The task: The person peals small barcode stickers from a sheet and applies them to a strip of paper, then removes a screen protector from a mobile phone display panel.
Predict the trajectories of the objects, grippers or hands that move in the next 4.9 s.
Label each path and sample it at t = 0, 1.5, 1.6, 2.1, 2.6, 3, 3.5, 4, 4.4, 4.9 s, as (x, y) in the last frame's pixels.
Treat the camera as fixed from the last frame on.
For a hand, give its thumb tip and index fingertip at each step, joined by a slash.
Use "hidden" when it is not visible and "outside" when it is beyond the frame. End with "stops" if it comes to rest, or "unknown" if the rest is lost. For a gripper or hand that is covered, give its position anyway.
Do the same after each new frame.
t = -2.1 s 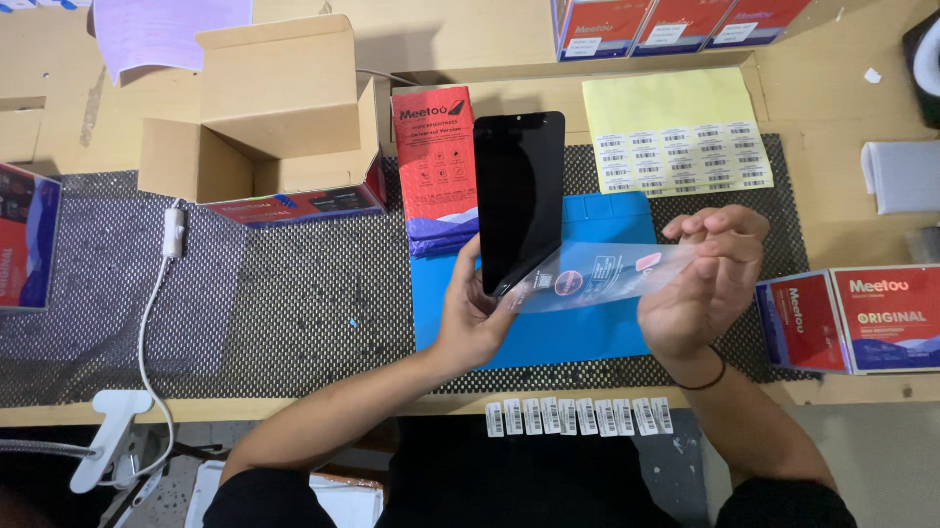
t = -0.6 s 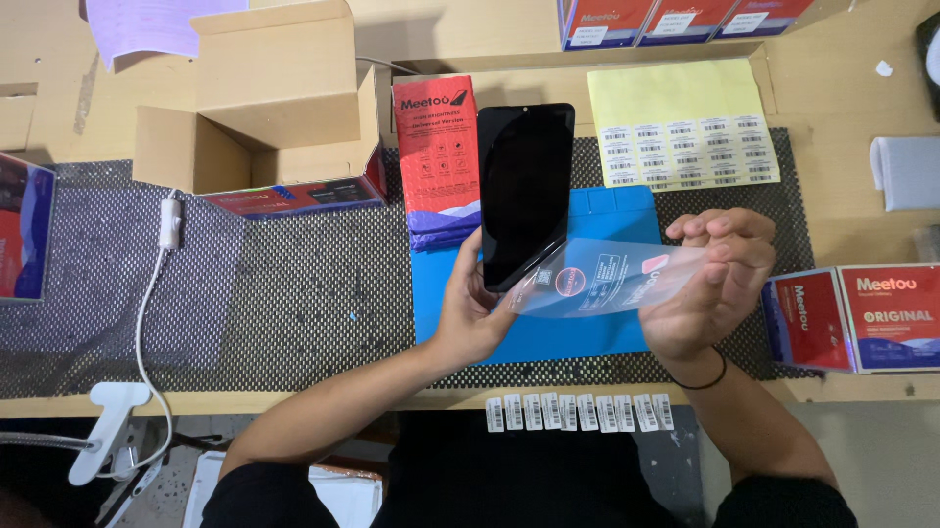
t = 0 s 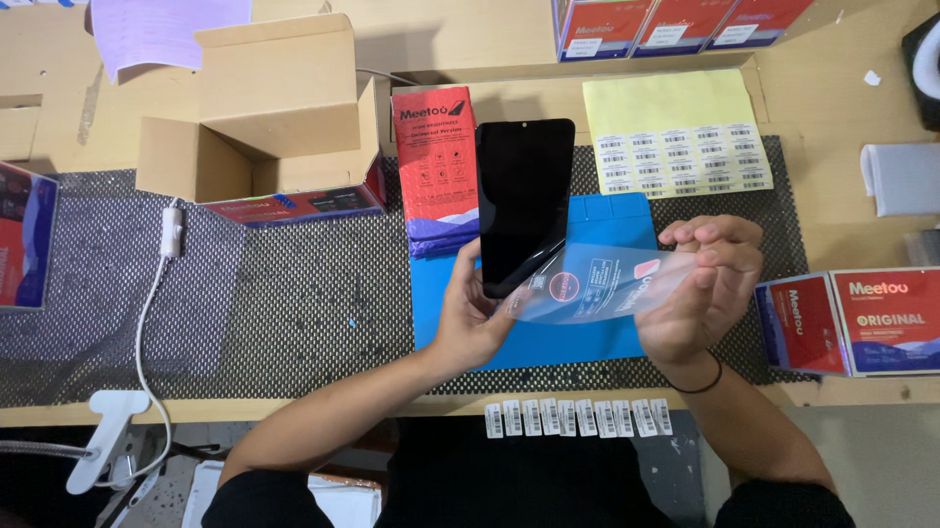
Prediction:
phone display panel: (524, 202) (520, 203) (517, 202) (520, 202) (570, 239) (575, 244) (574, 244) (574, 245) (570, 246) (564, 243)
clear printed screen protector film: (601, 285) (594, 284) (593, 283) (569, 301) (591, 273) (584, 249) (581, 248) (578, 246) (573, 247) (572, 251)
left hand: (526, 295)/(501, 232) (526, 294)/(502, 239) (522, 290)/(499, 237) (521, 286)/(500, 225) (551, 313)/(544, 253) (555, 313)/(553, 252) (554, 310)/(554, 253) (553, 311)/(553, 253) stops
right hand: (705, 273)/(701, 264) (703, 272)/(694, 265) (704, 273)/(694, 264) (609, 359)/(627, 346) (678, 245)/(675, 244) (657, 188)/(652, 196) (657, 191)/(652, 197) (645, 181)/(642, 188) (639, 186)/(635, 192) (645, 194)/(640, 197)

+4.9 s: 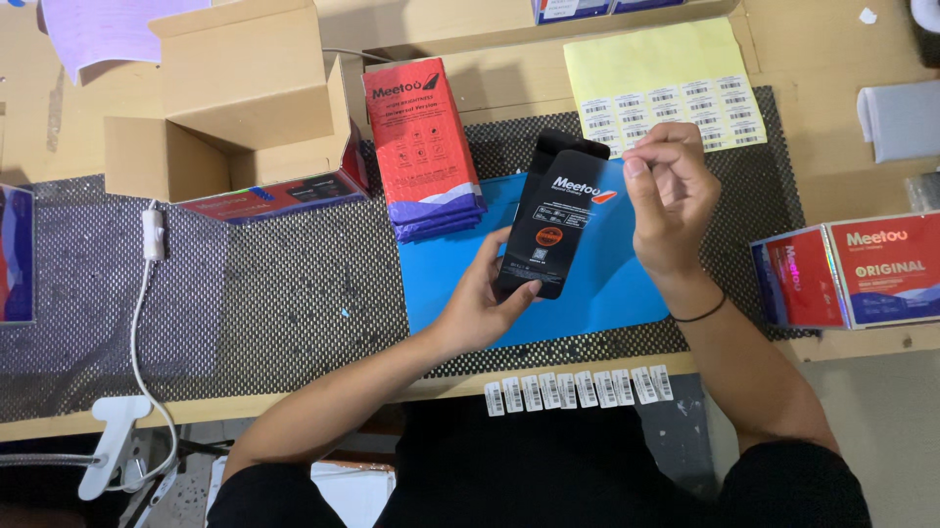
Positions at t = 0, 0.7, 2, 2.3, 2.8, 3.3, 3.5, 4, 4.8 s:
phone display panel: (552, 214) (548, 212) (545, 210) (545, 210) (547, 211) (555, 217) (563, 224) (558, 215) (539, 236)
left hand: (539, 284)/(534, 227) (536, 282)/(531, 227) (534, 281)/(528, 224) (534, 280)/(527, 224) (537, 283)/(529, 228) (540, 287)/(538, 233) (545, 294)/(542, 240) (537, 287)/(533, 234) (496, 257)/(555, 249)
right hand: (631, 155)/(627, 159) (618, 162)/(616, 171) (599, 169)/(598, 175) (608, 162)/(605, 170) (595, 170)/(595, 142) (568, 195)/(629, 106) (586, 166)/(629, 98) (659, 149)/(624, 131) (553, 225)/(555, 215)

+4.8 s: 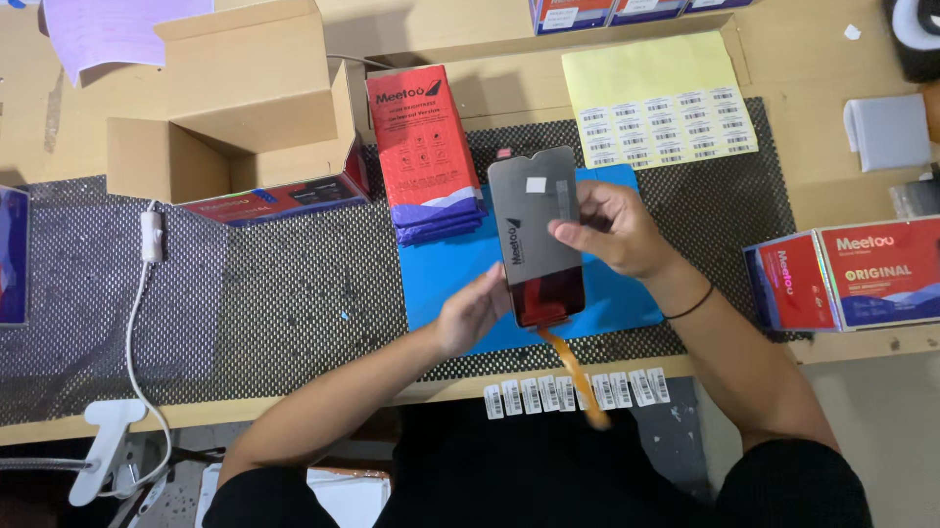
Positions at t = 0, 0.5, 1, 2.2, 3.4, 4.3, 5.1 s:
phone display panel: (538, 238) (529, 242) (544, 239) (527, 239) (538, 249) (568, 224) (675, 159)
small barcode sticker: (658, 386) (658, 386) (676, 377) (544, 226) (539, 240) (575, 205) (696, 139)
red Meetoo packaging sleeve: (421, 145) (421, 145) (421, 145) (421, 145) (421, 145) (423, 140) (526, 265)
left hand: (495, 258)/(553, 250) (512, 262)/(524, 239) (535, 263)/(544, 240) (517, 257)/(526, 240) (526, 277)/(529, 263) (412, 184)/(371, 163) (483, 274)/(499, 237)
right hand: (551, 227)/(553, 217) (550, 266)/(570, 259) (656, 364)/(658, 352) (540, 268)/(548, 226) (510, 254)/(529, 206) (586, 199)/(604, 127) (684, 149)/(706, 129)

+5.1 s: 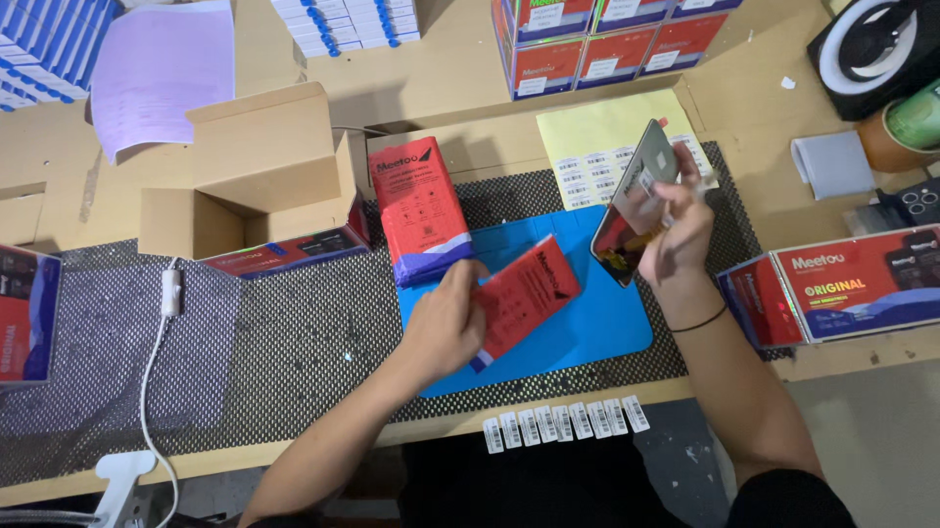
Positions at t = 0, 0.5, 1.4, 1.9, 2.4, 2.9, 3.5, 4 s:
phone display panel: (634, 201) (584, 218) (594, 198) (522, 237) hidden hidden hidden hidden
small barcode sticker: (648, 183) (594, 201) (607, 186) hidden hidden hidden hidden hidden
red Meetoo packaging sleeve: (514, 304) (535, 318) (519, 295) (504, 282) (498, 292) (226, 245) hidden hidden
left hand: (473, 313)/(486, 278) (544, 354)/(517, 273) (535, 329)/(490, 253) (516, 313)/(475, 244) (472, 294)/(446, 240) (204, 277)/(191, 266) (282, 252)/(306, 232) (461, 298)/(467, 287)
right hand: (641, 193)/(656, 175) (602, 197)/(635, 154) (615, 189)/(660, 149) (534, 261)/(535, 225) (530, 283)/(526, 253) (586, 237)/(573, 217) (581, 234)/(566, 226) (537, 256)/(530, 248)

